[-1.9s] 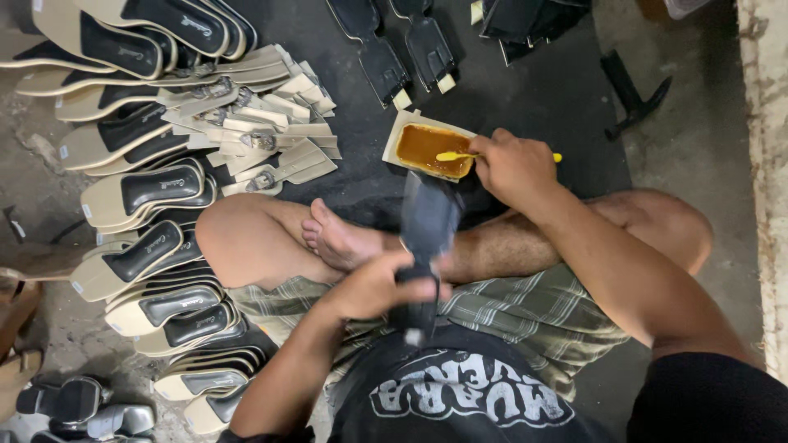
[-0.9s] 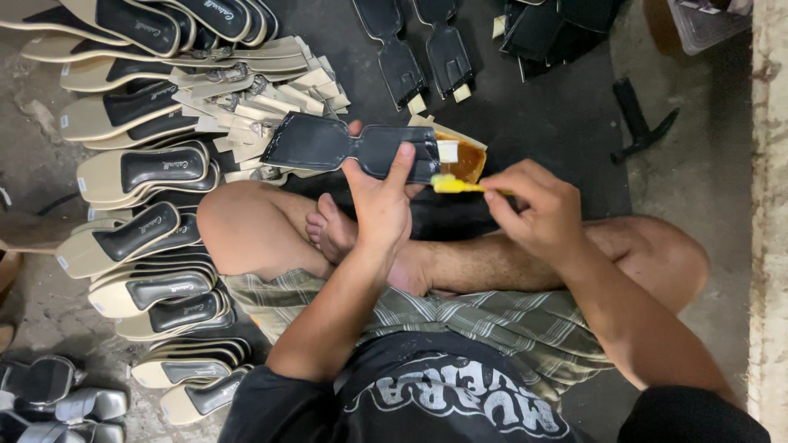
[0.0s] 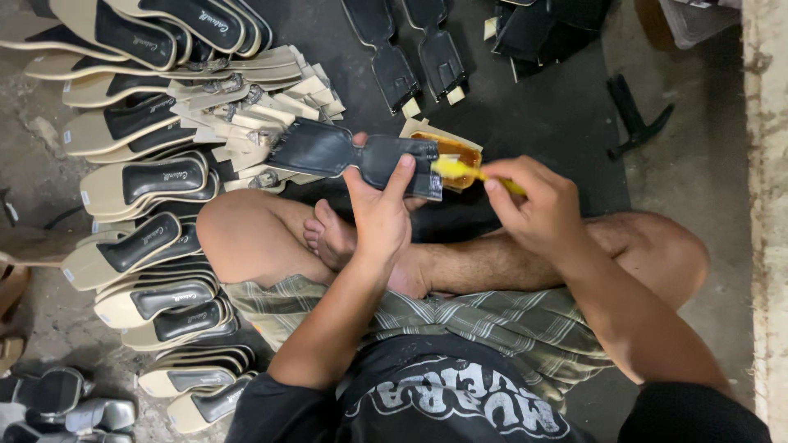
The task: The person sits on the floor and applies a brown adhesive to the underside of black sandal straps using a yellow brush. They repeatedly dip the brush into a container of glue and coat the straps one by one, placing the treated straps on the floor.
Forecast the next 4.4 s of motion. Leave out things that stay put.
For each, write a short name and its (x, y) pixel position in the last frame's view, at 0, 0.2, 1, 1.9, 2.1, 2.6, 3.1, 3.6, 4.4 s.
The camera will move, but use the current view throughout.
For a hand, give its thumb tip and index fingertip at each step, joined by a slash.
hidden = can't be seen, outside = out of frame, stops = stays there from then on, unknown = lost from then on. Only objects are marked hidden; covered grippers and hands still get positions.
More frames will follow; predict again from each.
yellow brush: (480, 175) (492, 168) (548, 107) (540, 114) (534, 114) (483, 154) (470, 166) (513, 190) (496, 163)
black and beige sandal strap: (359, 156) (353, 162) (374, 69) (408, 54) stops
black and beige sandal strap: hidden hidden hidden hidden hidden hidden hidden (286, 99) (406, 227)
left hand: (404, 161)/(365, 139) (397, 160)/(365, 140) (378, 92)/(366, 55) (255, 46)/(232, 9) (215, 44)/(185, 8) (294, 422)/(286, 408) (316, 183)/(313, 168) (299, 89)/(297, 86) (445, 208)/(450, 184)
right hand: (490, 181)/(489, 171) (494, 176)/(494, 162) (549, 120)/(551, 109) (543, 125)/(544, 116) (537, 126)/(537, 118) (487, 160)/(487, 146) (469, 171)/(469, 163) (506, 193)/(501, 183) (502, 170)/(500, 157)

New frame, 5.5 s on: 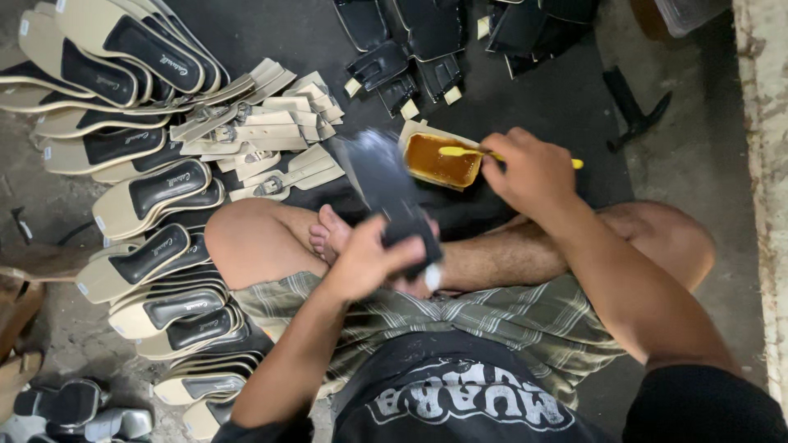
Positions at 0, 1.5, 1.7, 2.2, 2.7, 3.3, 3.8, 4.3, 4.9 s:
yellow brush: (492, 155) (491, 150) (481, 167) (482, 161) (535, 115) (515, 125) (478, 165) (510, 156) (493, 177)
black and beige sandal strap: (396, 212) (348, 172) (345, 176) (349, 170) (386, 49) stops
black and beige sandal strap: hidden hidden hidden hidden hidden hidden (246, 129) (382, 183) (385, 217)
left hand: (422, 249)/(423, 222) (406, 167)/(397, 150) (398, 161)/(388, 146) (404, 163)/(396, 148) (413, 85)/(379, 52) (360, 111)/(346, 64) (268, 139)/(265, 109) (401, 157)/(402, 133) (413, 160)/(416, 137)
right hand: (485, 162)/(487, 154) (494, 155)/(492, 144) (485, 171)/(484, 160) (488, 163)/(486, 150) (538, 121)/(539, 111) (519, 132)/(519, 121) (474, 167)/(476, 159) (508, 159)/(507, 147) (502, 177)/(500, 164)

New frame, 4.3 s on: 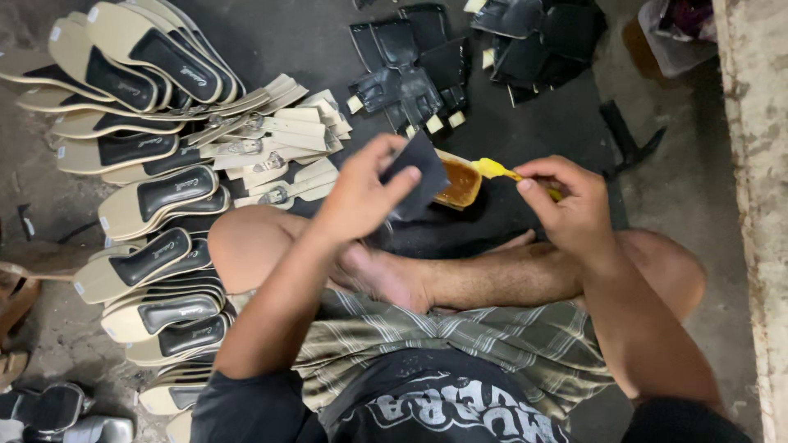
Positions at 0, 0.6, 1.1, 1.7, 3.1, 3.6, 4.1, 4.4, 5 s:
yellow brush: (520, 178) (503, 198) (497, 186) (517, 207) (492, 181) (489, 190) (504, 175) (493, 168) (533, 141)
black and beige sandal strap: (396, 197) (416, 223) (447, 276) (363, 168) (384, 170) (375, 174) (373, 174) (379, 173) (281, 29)
left hand: (417, 174)/(418, 151) (427, 177)/(431, 156) (455, 253)/(467, 253) (402, 191)/(377, 165) (421, 180)/(397, 170) (384, 172)/(374, 153) (388, 175)/(371, 156) (387, 175)/(382, 157) (316, 49)/(293, 28)
right hand: (518, 181)/(517, 169) (512, 197)/(510, 185) (490, 192)/(488, 181) (503, 207)/(503, 197) (500, 184)/(500, 175) (492, 192)/(491, 182) (503, 180)/(504, 170) (495, 176)/(495, 167) (537, 150)/(536, 142)

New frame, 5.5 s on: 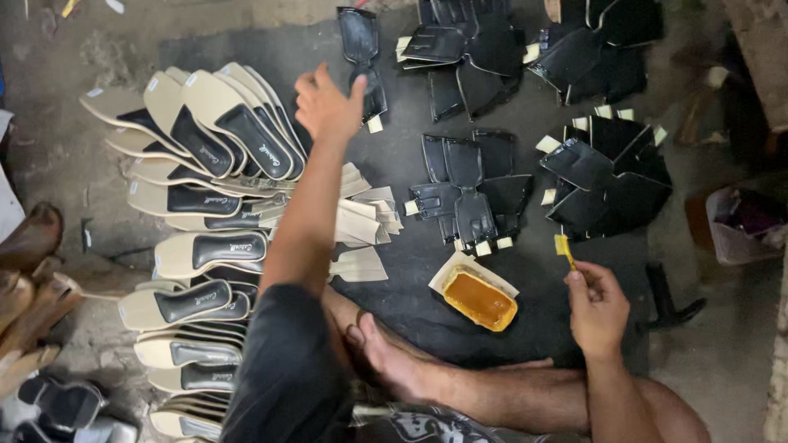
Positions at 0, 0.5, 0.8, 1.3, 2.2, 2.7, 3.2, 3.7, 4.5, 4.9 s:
yellow brush: (573, 263) (556, 280) (543, 307) (544, 306) (515, 338) (514, 331) (546, 294) (548, 327) (544, 317) (544, 317)
black and beige sandal strap: hidden hidden hidden (302, 167) (434, 418) (437, 420) (422, 359) (441, 296) (459, 335) (433, 341)
left hand: (364, 82)/(322, 64) (294, 397)/(290, 405) (322, 272)/(315, 238) (304, 143)/(298, 150) (474, 369)/(467, 347) (473, 380)/(478, 364) (420, 373)/(423, 327) (472, 280)/(467, 269) (480, 309)/(480, 293) (465, 292)/(445, 262)
right hand: (572, 276)/(575, 267) (554, 290)/(557, 279) (542, 311)/(541, 299) (543, 314)/(541, 304) (524, 347)/(521, 335) (522, 343)/(520, 330) (540, 298)/(542, 289) (549, 334)/(549, 320) (550, 323)/(551, 311) (547, 325)/(548, 312)

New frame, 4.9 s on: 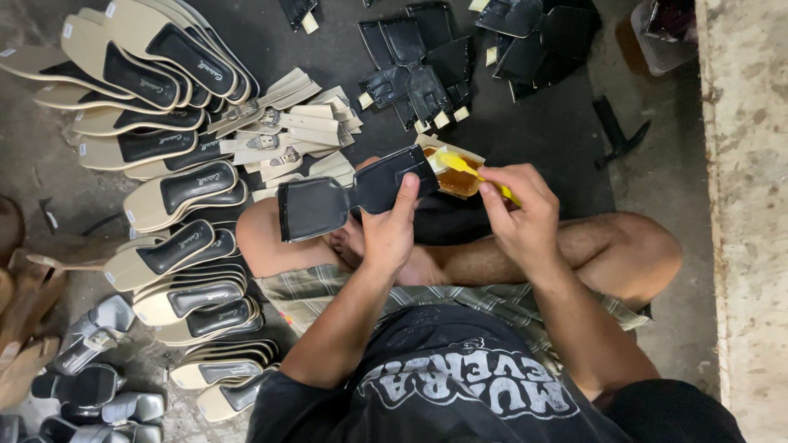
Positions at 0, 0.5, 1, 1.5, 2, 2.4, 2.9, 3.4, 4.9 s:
yellow brush: (481, 177) (488, 177) (484, 177) (540, 161) (533, 152) (495, 177) (512, 210) (499, 188) (505, 189)
black and beige sandal strap: (351, 198) (350, 198) (360, 185) (386, 97) (419, 76) (417, 61) stops
black and beige sandal strap: hidden hidden hidden hidden hidden hidden (307, 122) (414, 242) (415, 260)
left hand: (409, 179)/(385, 158) (404, 180)/(393, 159) (422, 184)/(416, 168) (407, 111)/(400, 107) (434, 74)/(421, 79) (307, 133)/(316, 103) (331, 110)/(322, 101) (448, 225)/(450, 193) (415, 304)/(426, 271)
right hand: (486, 185)/(484, 171) (490, 178)/(488, 166) (486, 180)/(484, 168) (542, 165)/(544, 159) (537, 160)/(538, 152) (493, 179)/(492, 171) (507, 211)/(507, 203) (502, 191)/(499, 180) (500, 193)/(499, 183)

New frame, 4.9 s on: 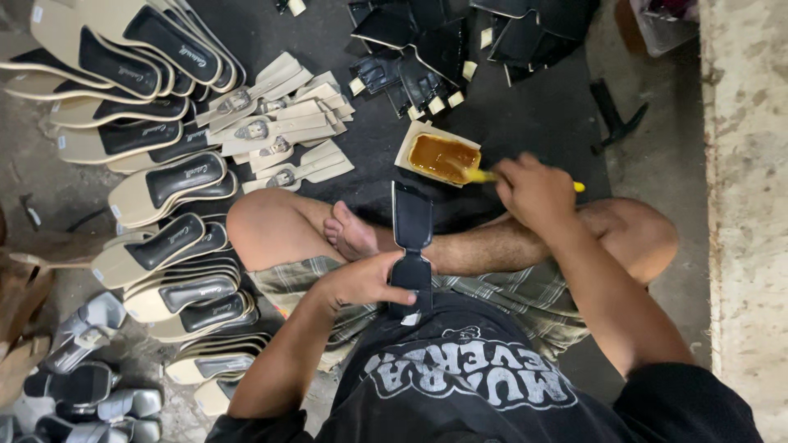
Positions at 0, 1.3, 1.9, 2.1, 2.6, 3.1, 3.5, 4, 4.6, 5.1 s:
yellow brush: (505, 178) (493, 162) (482, 176) (492, 178) (537, 133) (525, 129) (521, 131) (471, 169) (491, 205) (484, 227)
black and beige sandal strap: (412, 252) (368, 181) (356, 188) (355, 184) (319, 120) outside outside (217, 5) (217, 5) hidden
left hand: (413, 296)/(423, 262) (419, 177)/(393, 157) (397, 173)/(374, 150) (393, 170)/(371, 148) (342, 127)/(341, 117) outside outside (286, 129)/(290, 110) (415, 224)/(413, 188) (419, 228)/(420, 195)
right hand: (499, 182)/(499, 173) (495, 170)/(495, 155) (482, 180)/(483, 170) (493, 181)/(493, 169) (540, 141)/(542, 131) (527, 134)/(530, 126) (524, 135)/(528, 128) (466, 174)/(466, 168) (496, 210)/(492, 201) (489, 230)/(486, 220)

